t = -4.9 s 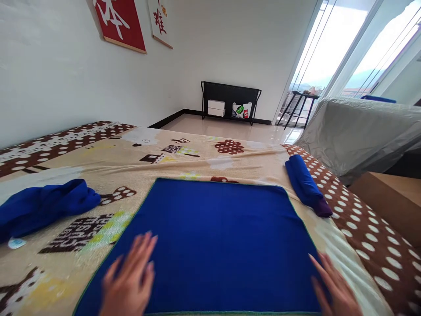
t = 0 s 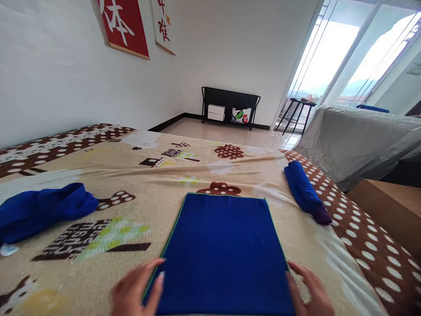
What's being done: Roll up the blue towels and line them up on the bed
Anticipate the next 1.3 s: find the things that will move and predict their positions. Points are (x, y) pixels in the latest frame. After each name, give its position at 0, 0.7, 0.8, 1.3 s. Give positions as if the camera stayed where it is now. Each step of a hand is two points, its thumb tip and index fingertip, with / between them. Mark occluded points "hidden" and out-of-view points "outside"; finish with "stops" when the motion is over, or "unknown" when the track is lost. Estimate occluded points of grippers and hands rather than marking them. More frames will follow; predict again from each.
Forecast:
left hand: (175, 273)/(181, 256) (174, 284)/(170, 255) (183, 273)/(182, 245) (202, 208)/(200, 197)
right hand: (274, 274)/(274, 260) (273, 282)/(281, 257) (263, 272)/(267, 246) (250, 211)/(251, 200)

